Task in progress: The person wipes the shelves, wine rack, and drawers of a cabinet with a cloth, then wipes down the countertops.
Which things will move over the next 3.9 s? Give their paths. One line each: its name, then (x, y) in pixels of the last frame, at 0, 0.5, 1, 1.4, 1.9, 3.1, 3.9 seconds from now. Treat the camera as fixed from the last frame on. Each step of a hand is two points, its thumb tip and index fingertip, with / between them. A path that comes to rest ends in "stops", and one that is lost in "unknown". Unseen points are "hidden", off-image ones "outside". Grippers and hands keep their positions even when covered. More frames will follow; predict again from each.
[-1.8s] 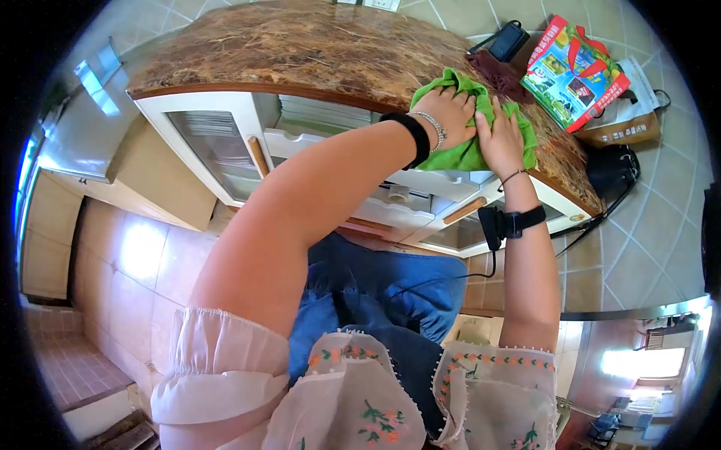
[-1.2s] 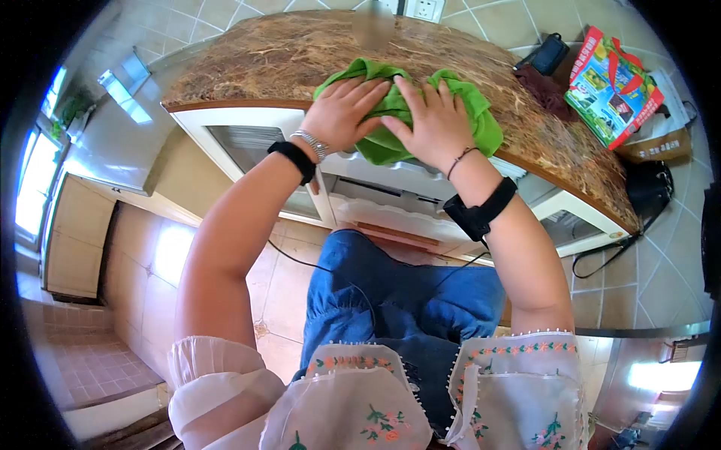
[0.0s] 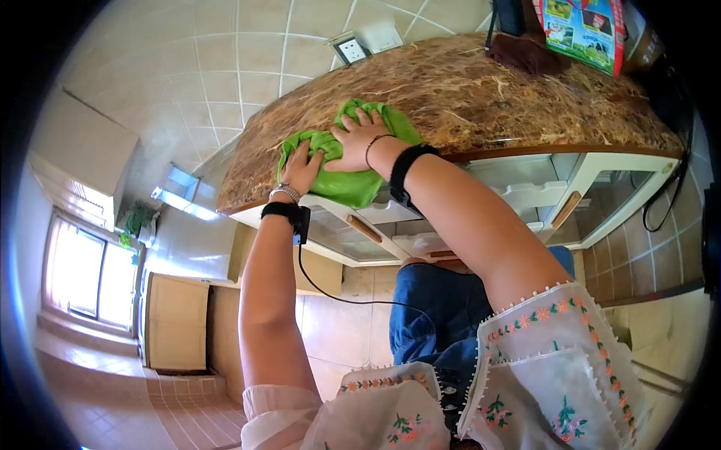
green cloth: (344, 153) (396, 151) (474, 152) (470, 216) (407, 134) (318, 154) (316, 147)
left hand: (323, 148)/(309, 135) (379, 146)/(362, 145) (441, 158)/(437, 114) (433, 184)/(445, 153) (391, 174)/(386, 131) (311, 183)/(300, 152) (298, 171)/(296, 150)
right hand: (331, 164)/(340, 124) (401, 142)/(395, 118) (479, 137)/(455, 137) (495, 167)/(472, 158) (444, 141)/(422, 122) (304, 171)/(304, 141) (302, 166)/(306, 144)

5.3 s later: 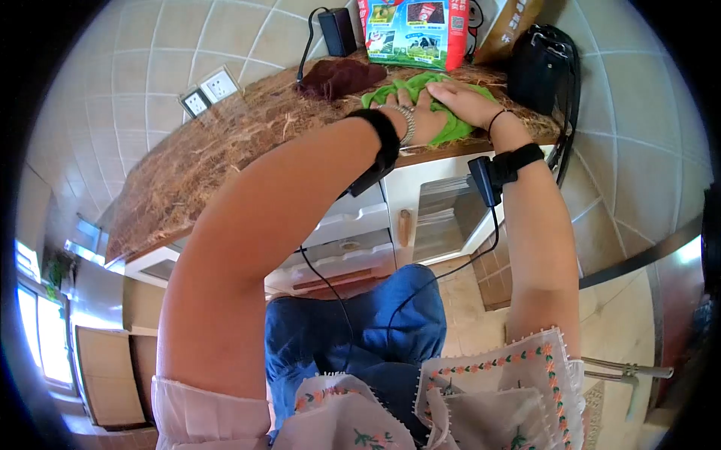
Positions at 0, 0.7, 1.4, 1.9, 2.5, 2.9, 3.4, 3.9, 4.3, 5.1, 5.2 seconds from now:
green cloth: (434, 108) (465, 103) (459, 138) (496, 142) (495, 138) (487, 129) (436, 109) (353, 136) (235, 174) (205, 201) (211, 202)
left hand: (443, 114)/(427, 89) (468, 120)/(456, 94) (436, 158)/(441, 122) (438, 174)/(458, 143) (437, 177)/(454, 139) (434, 166)/(449, 134) (423, 156)/(428, 123) (329, 178)/(332, 139) (219, 218)/(212, 183) (211, 224)/(196, 187) (218, 224)/(200, 191)
right hand: (433, 87)/(431, 82) (466, 107)/(471, 90) (450, 136)/(457, 115) unknown

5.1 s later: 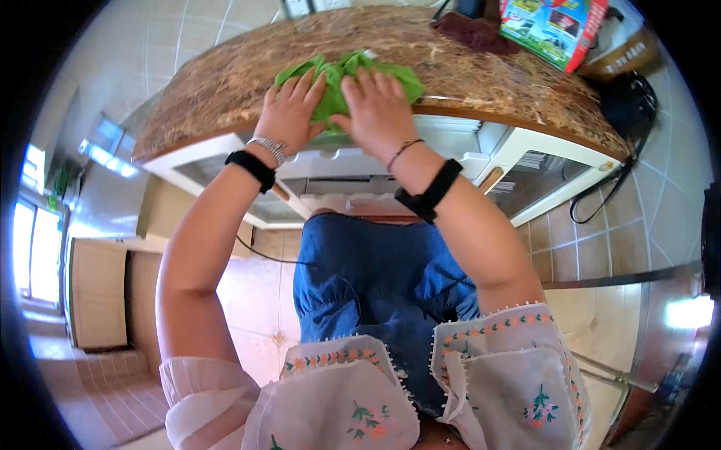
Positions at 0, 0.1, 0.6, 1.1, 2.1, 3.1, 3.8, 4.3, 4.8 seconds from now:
green cloth: (341, 87) (352, 89) (428, 95) (493, 142) (344, 167) (436, 162) (476, 171) (434, 177) (358, 209)
left hand: (329, 114)/(332, 69) (339, 118)/(341, 73) (403, 118)/(421, 93) (474, 162)/(491, 146) (324, 179)/(333, 165) (421, 176)/(433, 156) (463, 185)/(474, 174) (416, 191)/(427, 179) (345, 214)/(353, 199)
right hand: (346, 111)/(357, 74) (358, 114)/(366, 79) (441, 129)/(448, 105) (496, 169)/(506, 153) (351, 182)/(351, 168) (448, 179)/(454, 163) (485, 184)/(490, 170) (442, 189)/(445, 174) (369, 214)/(370, 200)

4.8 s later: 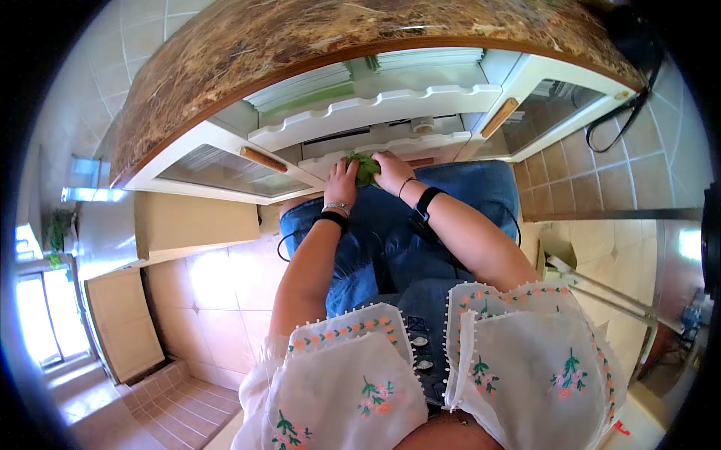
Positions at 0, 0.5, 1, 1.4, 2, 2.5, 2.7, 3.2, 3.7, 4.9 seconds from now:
green cloth: (363, 168) (382, 176) (385, 137) (380, 141) (324, 148) hidden hidden hidden (381, 136) hidden
left hand: (351, 176)/(355, 158) (373, 186)/(377, 169) (377, 154)/(381, 136) (376, 157)/(375, 140) (317, 154)/(315, 145) (323, 150)/(317, 146) (320, 148)/(310, 143) (342, 145)/(337, 140) (379, 129)/(372, 124) (351, 157)/(352, 150)
right hand: (376, 170)/(374, 155) (399, 175)/(395, 161) (403, 145)/(399, 130) (396, 156)/(391, 133) (332, 148)/(329, 130) (323, 151)/(318, 143) (317, 152)/(319, 144) (338, 146)/(336, 139) (383, 137)/(380, 127) (356, 148)/(357, 141)

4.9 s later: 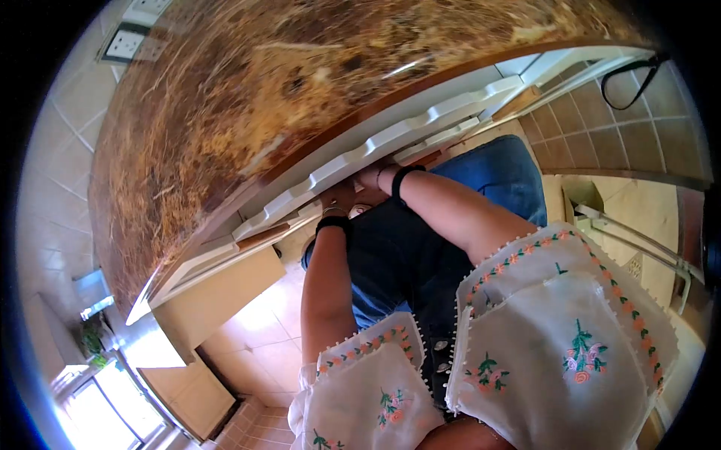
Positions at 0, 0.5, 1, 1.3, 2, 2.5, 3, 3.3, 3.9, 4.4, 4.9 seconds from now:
green cloth: hidden (372, 162) (366, 144) (366, 144) (366, 144) (366, 144) (366, 144) (366, 144) (380, 135) (370, 144) (367, 143)
roll of white tape: hidden hidden hidden hidden (487, 188) (388, 129) (319, 106) (311, 125) (334, 117) stops
left hand: (351, 174)/(349, 164) (376, 172)/(361, 155) (364, 192)/(350, 173) (373, 211)/(360, 192) (403, 220)/(393, 200) (390, 224)/(380, 207) (384, 231)/(373, 214) (383, 227)/(373, 211) (383, 223)/(375, 207) (382, 226)/(373, 211) (397, 222)/(389, 205)
right hand: (354, 170)/(351, 158) (389, 140)/(389, 133) (417, 111)/(420, 98) (411, 120)/(418, 102) (520, 170)/(460, 176) (410, 122)/(385, 118) (313, 130)/(305, 96) (337, 146)/(324, 130) (347, 169)/(337, 152) (380, 138)/(374, 122) (371, 150)/(373, 119)

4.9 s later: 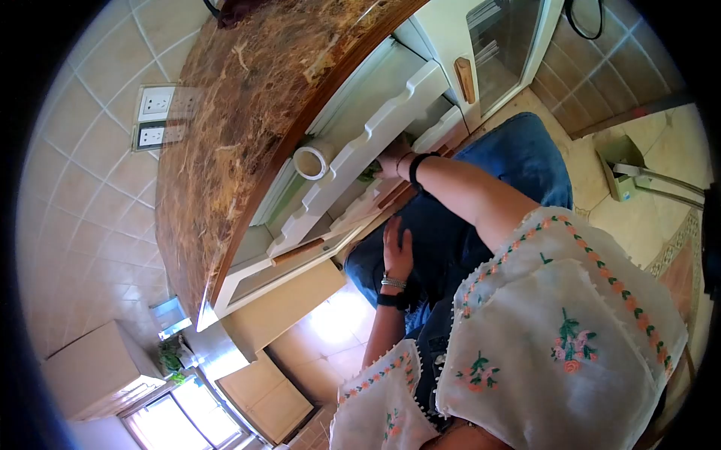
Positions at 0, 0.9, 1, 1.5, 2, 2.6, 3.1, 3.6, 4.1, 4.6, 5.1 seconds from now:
green cloth: (377, 168) (415, 129) (413, 130) (406, 141) (422, 125) (410, 141) (422, 132) (421, 135) (406, 152) (389, 172) (429, 127)
right hand: (378, 174)/(374, 146) (417, 117)/(416, 98) (418, 125)/(416, 100) (397, 151)/(389, 122) (417, 101)/(420, 88) (381, 138)/(379, 125) (410, 106)/(414, 95) (405, 123)/(409, 107) (357, 178)/(358, 166) (374, 156)/(372, 144) (407, 121)/(408, 107)

